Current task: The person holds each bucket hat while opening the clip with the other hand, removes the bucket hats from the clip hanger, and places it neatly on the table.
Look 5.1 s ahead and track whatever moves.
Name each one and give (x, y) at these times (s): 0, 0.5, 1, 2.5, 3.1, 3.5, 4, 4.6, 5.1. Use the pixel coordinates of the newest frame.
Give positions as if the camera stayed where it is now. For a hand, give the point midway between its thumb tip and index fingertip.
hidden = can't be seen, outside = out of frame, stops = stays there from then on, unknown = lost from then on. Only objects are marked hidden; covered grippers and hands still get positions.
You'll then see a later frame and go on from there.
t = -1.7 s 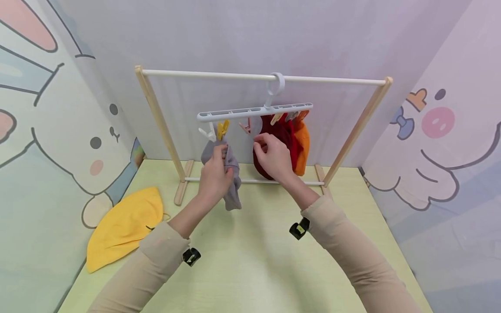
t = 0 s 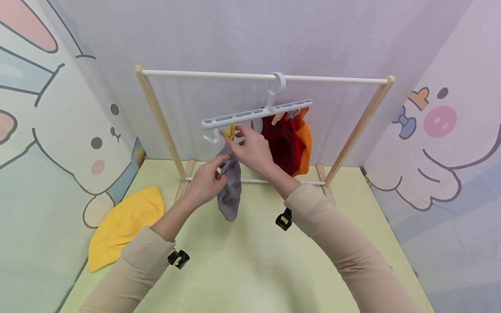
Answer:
gray bucket hat: (231, 183) (232, 184) (235, 185) (236, 185) (236, 186) (235, 187) (236, 201) (228, 202) (221, 203)
left hand: (227, 168) (229, 172) (229, 176) (231, 178) (232, 180) (230, 182) (227, 185) (222, 187) (217, 187)

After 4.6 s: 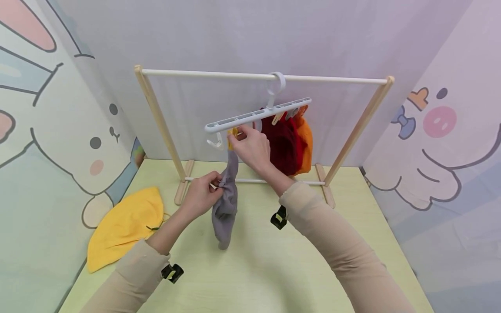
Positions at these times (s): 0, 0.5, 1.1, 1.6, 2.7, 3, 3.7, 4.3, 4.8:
gray bucket hat: (226, 202) (220, 203) (205, 206) (192, 210) (163, 214) (160, 218) (170, 224) (176, 227) (187, 230)
left hand: (221, 187) (215, 187) (200, 189) (186, 191) (157, 188) (155, 192) (166, 197) (180, 198) (192, 202)

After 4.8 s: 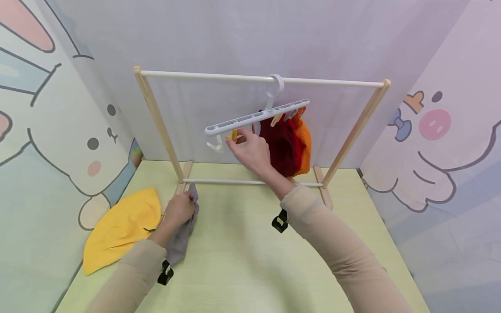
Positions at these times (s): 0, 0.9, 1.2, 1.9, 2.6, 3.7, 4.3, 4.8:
gray bucket hat: (185, 231) (181, 222) stops
left hand: (190, 203) (205, 212) (208, 214) (213, 215) (213, 217) (212, 218) (216, 219) (222, 216)
right hand: (230, 138) (229, 137) (229, 137) (228, 136) (226, 133) (223, 131) (223, 130) (227, 132)

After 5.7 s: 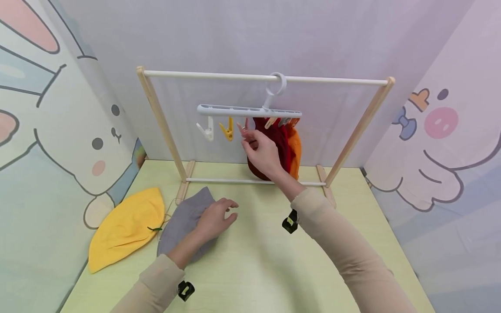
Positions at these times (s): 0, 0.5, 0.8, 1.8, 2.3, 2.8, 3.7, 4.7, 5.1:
maroon bucket hat: (274, 142) (274, 142) (274, 142) (274, 142) (274, 142) (266, 151) (269, 154) (274, 162) (273, 170)
left hand: (237, 213) (246, 208) (250, 205) (256, 195) (256, 190) (258, 185) (263, 179) (271, 166) (277, 152)
right hand: (243, 139) (252, 143) (259, 143) (281, 144) (281, 147) (279, 150) (281, 153) (281, 164) (280, 166)

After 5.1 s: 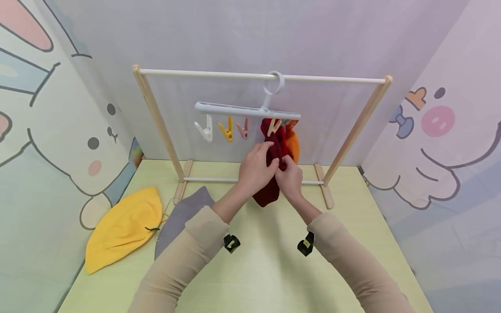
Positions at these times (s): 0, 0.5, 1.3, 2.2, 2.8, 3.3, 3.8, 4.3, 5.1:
maroon bucket hat: (271, 170) (269, 174) (267, 178) (268, 180) (268, 180) (268, 181) stops
left hand: (275, 151) (275, 143) (274, 134) stops
right hand: (278, 165) (277, 168) (276, 171) (274, 174) (273, 176) (273, 177) (270, 178) stops

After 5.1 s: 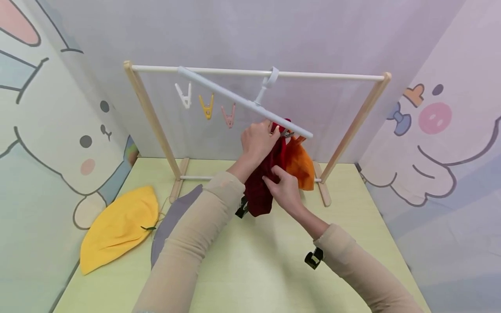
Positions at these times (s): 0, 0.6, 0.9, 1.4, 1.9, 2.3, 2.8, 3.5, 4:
maroon bucket hat: (261, 178) (259, 179) (259, 180) (260, 182) (259, 193) (261, 196) (259, 200) (255, 208) (250, 214)
right hand: (266, 178) (267, 178) (267, 179) (269, 181) (269, 185) (269, 186) (266, 186) (263, 189) (260, 194)

